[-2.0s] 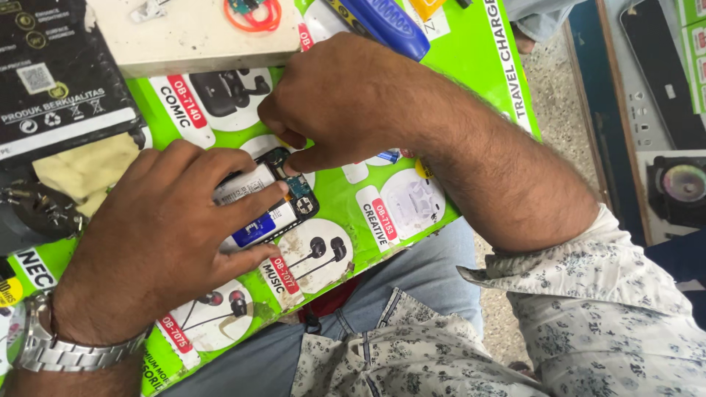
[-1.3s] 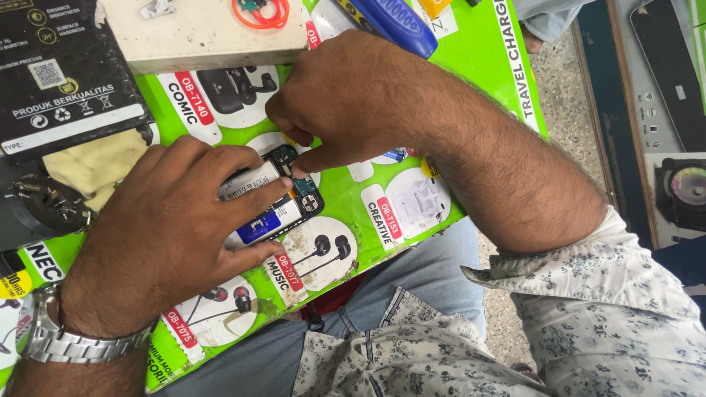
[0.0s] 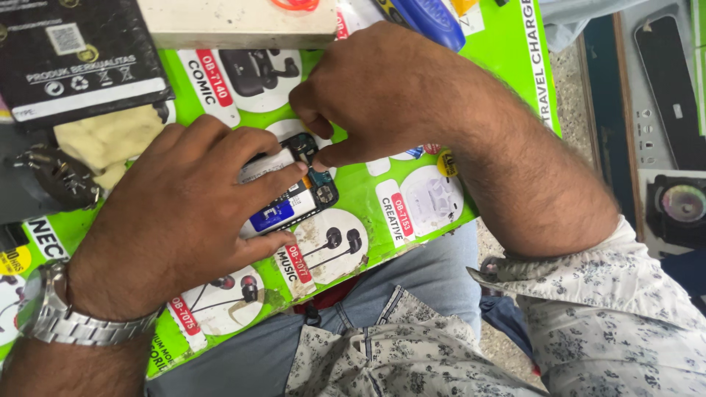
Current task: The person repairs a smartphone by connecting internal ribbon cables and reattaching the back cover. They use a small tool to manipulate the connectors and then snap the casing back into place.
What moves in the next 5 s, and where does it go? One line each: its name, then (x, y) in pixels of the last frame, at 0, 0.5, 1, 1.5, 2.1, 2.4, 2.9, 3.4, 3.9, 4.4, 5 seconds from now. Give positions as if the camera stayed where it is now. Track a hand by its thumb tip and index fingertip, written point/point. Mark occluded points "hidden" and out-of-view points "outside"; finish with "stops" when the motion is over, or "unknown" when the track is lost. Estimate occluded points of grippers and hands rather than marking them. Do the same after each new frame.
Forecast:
opened smartphone with exposed battery: (271, 196) (255, 199) (251, 199) stops
left hand: (278, 243)/(292, 173) (273, 247)/(283, 175) (269, 250)/(281, 176) (271, 249)/(281, 177) (276, 250)/(268, 188) (272, 254)/(270, 184) (274, 252)/(268, 188) (273, 251)/(264, 193) (271, 252)/(266, 190) (269, 255)/(273, 189) (273, 250)/(270, 188)
right hand: (319, 165)/(333, 129) (315, 168)/(324, 128) (317, 165)/(324, 124) (313, 168)/(320, 127) (346, 165)/(327, 147) (349, 185)/(298, 186) (357, 183)/(303, 182) (358, 185)/(301, 182) (358, 184)/(303, 178) (358, 184)/(305, 175) (368, 179)/(321, 174)

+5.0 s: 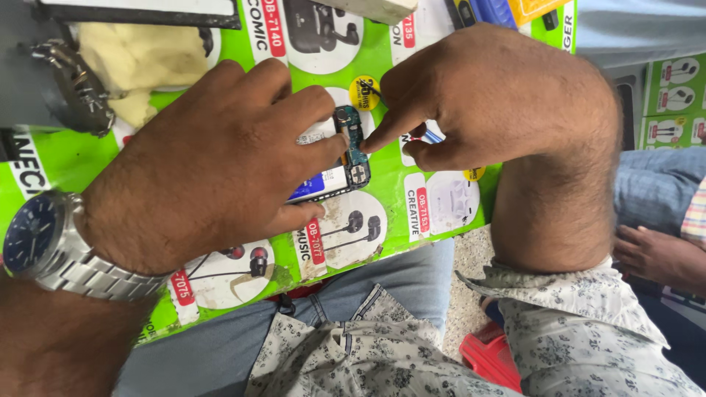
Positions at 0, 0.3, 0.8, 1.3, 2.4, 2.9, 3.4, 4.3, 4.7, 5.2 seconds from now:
opened smartphone with exposed battery: (293, 165) (304, 164) (308, 161) (305, 162) (303, 162) (302, 164) (304, 166) (301, 165) stops
left hand: (311, 219)/(323, 153) (311, 218)/(336, 148) (316, 224)/(339, 145) (310, 222)/(335, 145) (318, 218)/(341, 145) (316, 218)/(336, 146) (308, 230)/(307, 133) (293, 225)/(290, 135) (294, 220)/(328, 104) (294, 215)/(318, 124)
right hand: (418, 161)/(373, 148) (421, 159)/(373, 148) (412, 158)/(356, 146) (419, 161)/(363, 145) (417, 159)/(361, 145) (404, 163)/(367, 149) (380, 121)/(361, 100) (411, 153)/(362, 129) (413, 153)/(353, 128) (359, 100)/(365, 76)

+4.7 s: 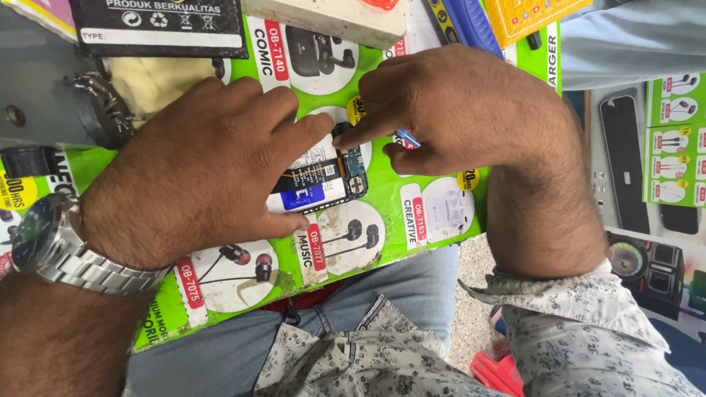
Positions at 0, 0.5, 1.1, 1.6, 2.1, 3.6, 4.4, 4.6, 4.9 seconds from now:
opened smartphone with exposed battery: (297, 174) (296, 174) (296, 175) (296, 175) (294, 177) (294, 178) (257, 194) stops
left hand: (292, 228)/(321, 121) (293, 223)/(313, 139) (290, 227)/(309, 141) (295, 230)/(312, 141) (288, 230)/(294, 136) (291, 231)/(308, 131) (340, 225)/(292, 110) (170, 115)/outside unknown
right hand: (402, 164)/(346, 142) (350, 117)/(354, 96) (340, 126)/(353, 101) (338, 129)/(350, 98) (340, 118)/(356, 95) (391, 168)/(350, 154) (366, 121)/(340, 89) (532, 132)/(343, 60) (619, 65)/outside

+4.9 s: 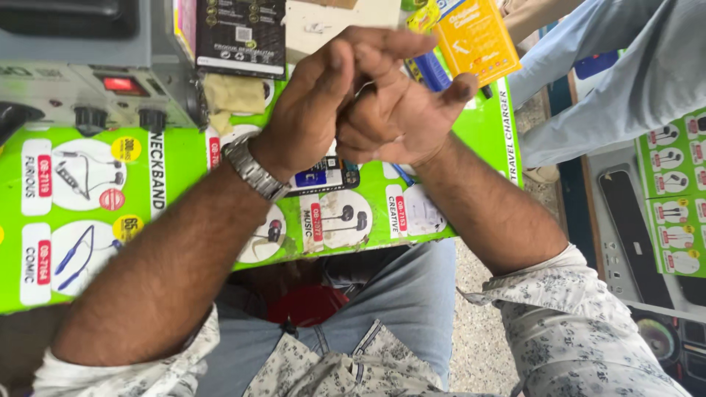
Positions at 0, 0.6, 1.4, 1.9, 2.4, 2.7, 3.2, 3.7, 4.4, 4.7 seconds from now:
left hand: (329, 58)/(399, 57) (306, 49)/(344, 115) (269, 41)/(319, 128) (290, 39)/(388, 68) (300, 43)/(343, 115) (284, 39)/(329, 121) (267, 35)/(350, 96) (310, 61)/(359, 79) (260, 39)/(321, 125) (292, 48)/(352, 88)
right hand: (477, 78)/(359, 47) (405, 159)/(348, 116) (377, 191)/(338, 128) (463, 137)/(328, 70) (425, 176)/(358, 119) (373, 208)/(348, 139) (328, 203)/(304, 82) (357, 215)/(326, 76) (328, 220)/(299, 112) (340, 224)/(320, 73)

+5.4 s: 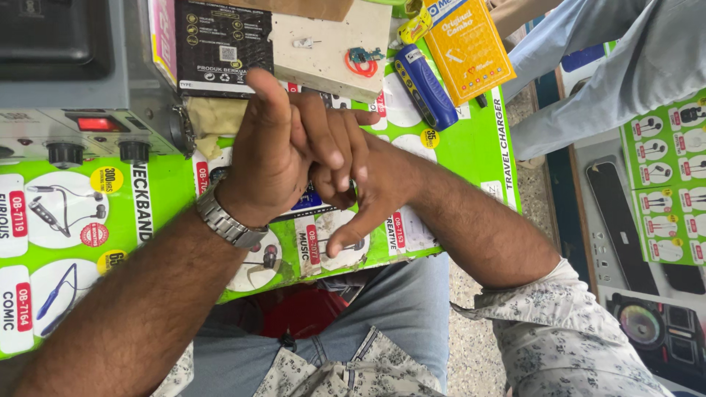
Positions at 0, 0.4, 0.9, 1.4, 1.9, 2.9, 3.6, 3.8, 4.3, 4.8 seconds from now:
left hand: (254, 86)/(315, 166) (292, 93)/(342, 119) (252, 68)/(323, 162) (292, 83)/(356, 116) (331, 112)/(370, 79) (321, 82)/(307, 82) (288, 81)/(278, 92) (286, 65)/(282, 78) (365, 193)/(352, 179) (351, 129)/(357, 111)
right hand: (336, 251)/(352, 202) (327, 252)/(295, 123) (332, 255)/(351, 192) (414, 242)/(300, 94) (491, 133)/(308, 93) (504, 129)/(334, 78) (465, 134)/(326, 81) (503, 97)/(345, 70) (522, 66)/(372, 35) (519, 90)/(362, 36)

